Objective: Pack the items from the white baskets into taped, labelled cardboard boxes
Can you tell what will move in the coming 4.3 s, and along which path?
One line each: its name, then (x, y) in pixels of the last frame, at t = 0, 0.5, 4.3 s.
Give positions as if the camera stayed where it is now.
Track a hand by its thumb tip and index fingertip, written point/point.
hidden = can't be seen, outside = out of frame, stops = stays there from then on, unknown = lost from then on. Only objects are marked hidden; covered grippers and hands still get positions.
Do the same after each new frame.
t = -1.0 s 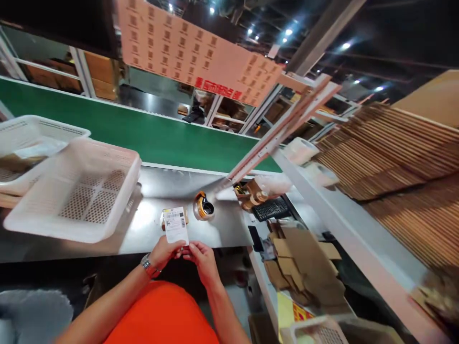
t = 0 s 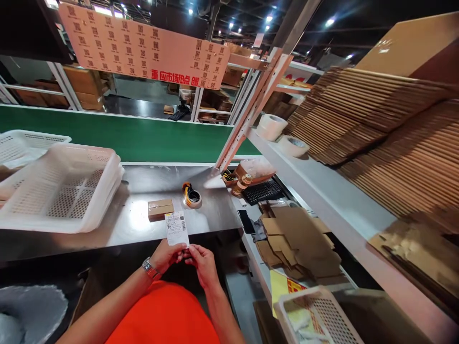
white shipping label: (176, 229) (186, 242) (164, 210)
left hand: (189, 244)/(183, 248) (198, 259)/(192, 261) (160, 208)/(165, 205)
right hand: (189, 246)/(186, 247) (199, 263)/(194, 260) (162, 213)/(168, 218)

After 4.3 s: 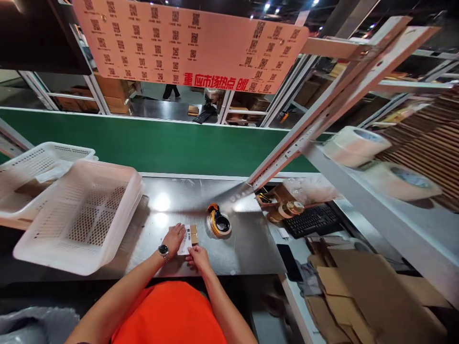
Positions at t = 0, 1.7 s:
white shipping label: (185, 240) (199, 238)
small taped cardboard box: (191, 236) (201, 237)
left hand: (181, 236)/(187, 232) (200, 250)/(199, 224)
right hand: (184, 244)/(190, 252) (201, 227)/(197, 229)

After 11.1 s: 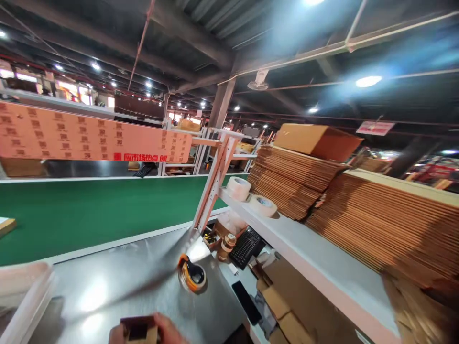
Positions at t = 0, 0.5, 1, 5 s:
orange tape dispenser: (192, 274) (192, 274) (182, 270) (166, 279)

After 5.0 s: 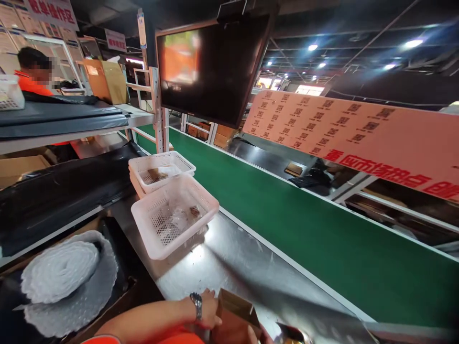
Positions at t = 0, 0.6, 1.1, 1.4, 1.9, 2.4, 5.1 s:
small open cardboard box: (235, 318) hidden hidden hidden hidden hidden (255, 312)
clear plastic bag: (174, 220) (173, 217) (173, 214) (169, 213) (159, 222) (138, 222) (232, 301)

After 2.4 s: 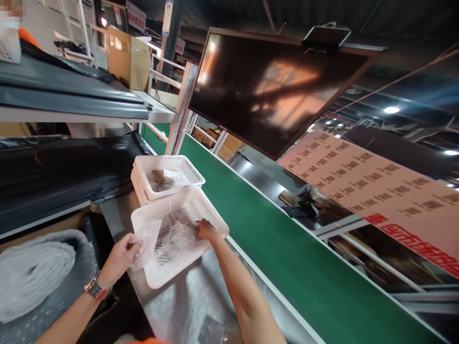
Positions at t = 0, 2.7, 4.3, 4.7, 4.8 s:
clear plastic bag: (144, 244) outside outside stops
crumpled translucent plastic bag: (179, 239) (179, 239) hidden (186, 251) (188, 257)
left hand: (147, 240)/(136, 248) (234, 339)/(238, 334) unknown

